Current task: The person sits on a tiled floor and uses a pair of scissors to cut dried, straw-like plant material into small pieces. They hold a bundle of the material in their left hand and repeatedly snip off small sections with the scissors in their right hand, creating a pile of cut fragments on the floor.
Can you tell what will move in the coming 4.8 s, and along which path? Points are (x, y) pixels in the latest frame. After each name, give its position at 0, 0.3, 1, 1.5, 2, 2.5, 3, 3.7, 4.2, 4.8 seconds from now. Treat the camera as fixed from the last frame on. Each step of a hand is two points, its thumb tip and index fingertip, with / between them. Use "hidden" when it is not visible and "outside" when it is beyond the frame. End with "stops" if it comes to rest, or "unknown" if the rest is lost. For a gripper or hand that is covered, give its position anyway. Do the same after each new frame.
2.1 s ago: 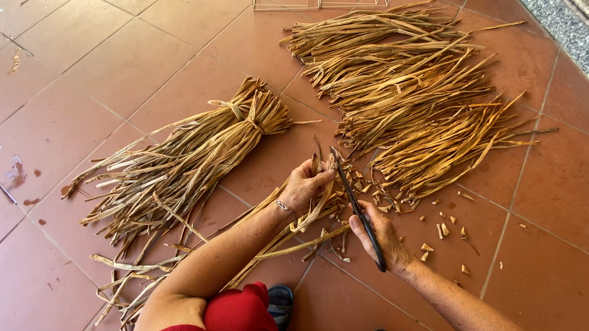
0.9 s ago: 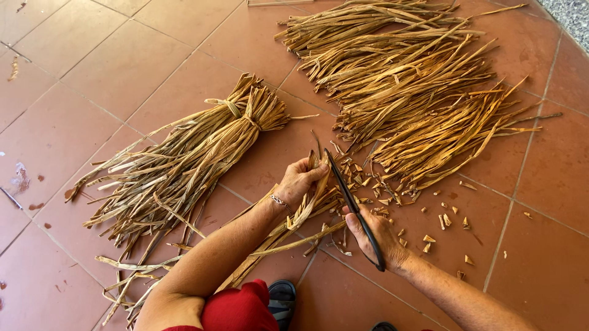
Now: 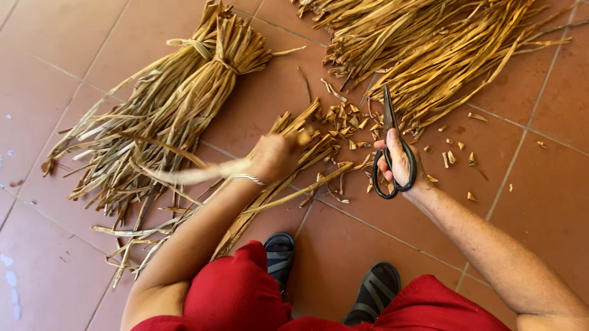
black scissors: (392, 143) (390, 151) (349, 178) (343, 178) (345, 179) (365, 158) (351, 170) (327, 167) (331, 174) (332, 175)
untied handful of dried stalks: (225, 167) (273, 188) (281, 190) (278, 193) (279, 193) (197, 164) (215, 194) (269, 186) (276, 190) (277, 192)
left hand: (304, 146)/(299, 144) (334, 175)/(326, 164) (315, 136)/(318, 138) (313, 140)/(315, 143) (315, 144)/(317, 148) (239, 101)/(246, 106) (263, 139)/(259, 140) (292, 131)/(289, 134) (298, 134)/(299, 138) (300, 137)/(298, 143)
right hand: (395, 132)/(376, 148) (391, 143)/(376, 158) (346, 179)/(342, 177) (338, 181)/(340, 181) (342, 182)/(346, 194) (363, 155)/(356, 169) (346, 165)/(344, 177) (323, 169)/(319, 172) (325, 180)/(325, 175) (327, 181)/(334, 189)

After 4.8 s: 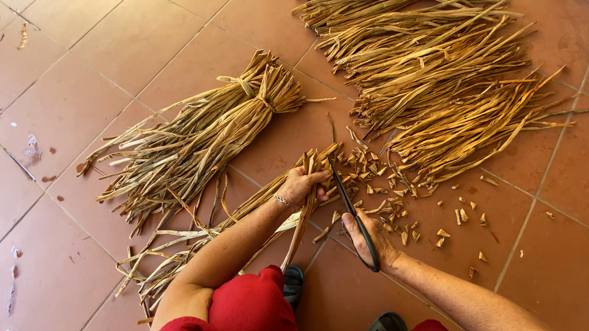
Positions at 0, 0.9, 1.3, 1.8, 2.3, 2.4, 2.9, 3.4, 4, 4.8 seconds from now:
black scissors: (352, 211) (366, 201) (366, 209) (356, 200) (352, 204) (353, 206) (352, 207) (353, 210) (357, 210) (353, 213)
untied handful of dried stalks: (297, 218) (254, 194) (256, 196) (280, 197) (286, 211) (286, 211) (288, 210) (295, 213) (223, 172) (216, 212)
left hand: (328, 172)/(325, 177) (295, 135)/(286, 135) (303, 154)/(300, 151) (322, 156)/(320, 155) (327, 168)/(327, 166) (326, 166)/(326, 166) (324, 163)/(324, 165) (328, 169)/(327, 164) (280, 137)/(264, 128) (269, 172)/(259, 167)
right hand: (347, 215)/(351, 225) (363, 202)/(358, 209) (364, 209)/(357, 217) (353, 202)/(351, 206) (347, 208)/(346, 202) (348, 210)/(345, 202) (347, 213)/(347, 205) (349, 214)/(349, 214) (351, 208)/(359, 226) (348, 211)/(355, 231)

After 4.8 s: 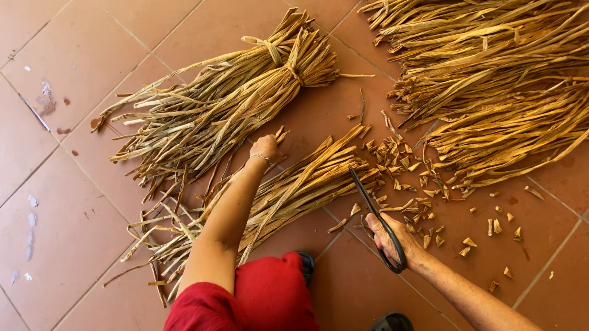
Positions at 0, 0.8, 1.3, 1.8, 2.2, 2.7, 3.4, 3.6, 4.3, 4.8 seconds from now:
black scissors: (375, 217) (377, 218) (374, 205) (373, 211) (376, 218) (377, 220) (382, 209) (402, 206) (400, 198) (401, 204)
untied handful of dried stalks: (225, 193) (270, 191) (285, 193) (306, 204) (311, 211) (313, 218) (314, 211) (300, 189) (298, 206) (303, 220)
left hand: (284, 155)/(274, 148) (314, 149)/(309, 146) (332, 146)/(328, 146) (350, 157)/(349, 157) (349, 162)/(351, 166) (358, 167)/(357, 165) (350, 166)/(351, 165) (329, 134)/(327, 139) (349, 182)/(347, 176) (359, 190)/(358, 186)
right hand: (371, 215)/(375, 235) (372, 216)/(374, 236) (368, 208)/(370, 226) (366, 215)/(367, 206) (373, 224)/(364, 220) (373, 227)/(370, 219) (384, 211)/(372, 213) (404, 202)/(388, 209) (402, 198)/(388, 201) (398, 205)/(388, 207)

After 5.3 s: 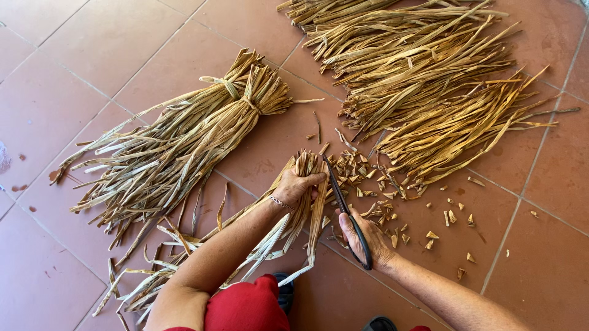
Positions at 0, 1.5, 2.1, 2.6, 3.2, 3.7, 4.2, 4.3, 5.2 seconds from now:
black scissors: (345, 211) (348, 222) (354, 222) (338, 213) (336, 215) (343, 212) (372, 212) (370, 211) (315, 213)
untied handful of dried stalks: (291, 219) (237, 213) (267, 218) (279, 220) (281, 223) (284, 224) (259, 227) (258, 228) (273, 213)
left hand: (325, 176)/(321, 172) (293, 170)/(278, 154) (308, 179)/(301, 179) (308, 176)/(309, 175) (312, 178)/(312, 172) (314, 182)/(316, 177) (318, 206)/(308, 203) (312, 204)/(305, 202) (300, 176)/(298, 176)
right hand: (343, 215)/(339, 212) (343, 217)/(343, 233) (352, 216)/(347, 229) (334, 217)/(333, 214) (334, 223)/(332, 220) (335, 212)/(340, 225) (367, 205)/(360, 217) (367, 206)/(360, 217) (316, 215)/(309, 207)

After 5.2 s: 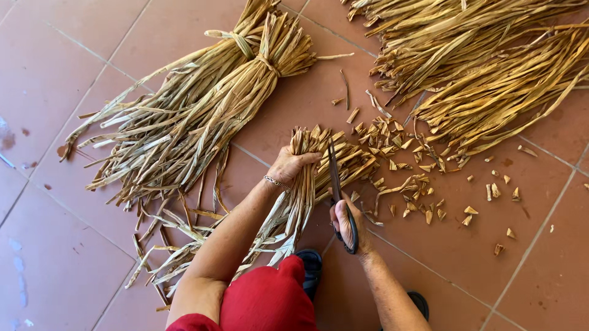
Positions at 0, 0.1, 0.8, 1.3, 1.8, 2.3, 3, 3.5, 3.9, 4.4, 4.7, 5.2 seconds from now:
black scissors: (340, 197) (342, 194) (341, 199) (307, 203) (322, 221) (327, 227) (353, 204) (349, 204) (347, 205) (369, 210) (366, 214) (359, 206)
untied handful of dried stalks: (293, 204) (294, 203) (299, 203) (230, 184) (155, 175) (236, 161) (239, 172) stops
single dried stalk: hidden hidden hidden hidden hidden hidden (296, 179) (306, 195) (306, 192) (304, 178) (317, 172) (317, 172)
left hand: (319, 155)/(317, 156) (321, 159)/(321, 159) (326, 162)/(326, 162) (234, 136)/(229, 125) (212, 116)/(202, 107) (305, 126)/(296, 95) (329, 157)/(326, 157) (339, 170)/(335, 172) (338, 170)/(337, 175) (327, 157)/(323, 146) (341, 179)/(336, 175) (339, 182)/(336, 182)
right hand: (342, 201)/(331, 189) (344, 200)/(334, 188) (341, 201)/(331, 202) (306, 191)/(296, 207) (324, 205)/(311, 222) (329, 217)/(316, 230) (353, 205)/(343, 201) (345, 207)/(347, 195) (345, 208)/(342, 202) (372, 209)/(357, 206) (366, 215)/(353, 211) (359, 208)/(350, 201)

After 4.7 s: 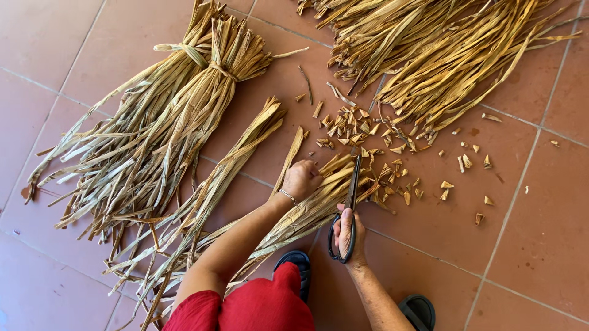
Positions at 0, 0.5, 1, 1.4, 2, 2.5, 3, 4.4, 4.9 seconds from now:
black scissors: (349, 210) (341, 203) (339, 201) (355, 197) (346, 202) (338, 200) (342, 197) (334, 195) (333, 196)
single dried stalk: (283, 200) (282, 204) (282, 205) (285, 173) stops
single dried stalk: hidden hidden hidden (293, 189) (289, 197) (287, 199) (276, 185) (287, 173) (287, 173)
left hand: (321, 177)/(315, 175) (319, 181)/(316, 181) (321, 187)/(317, 187) (299, 164)/(290, 152) (315, 181)/(310, 178) (317, 184)/(313, 180) (300, 168)/(295, 161) (301, 176)/(307, 179) (302, 182)/(308, 186)
right hand: (348, 210)/(337, 208) (340, 205)/(332, 199) (338, 202)/(327, 200) (356, 198)/(344, 196) (346, 204)/(337, 195) (337, 202)/(332, 193) (340, 198)/(330, 197) (334, 197)/(324, 192) (334, 197)/(323, 193)

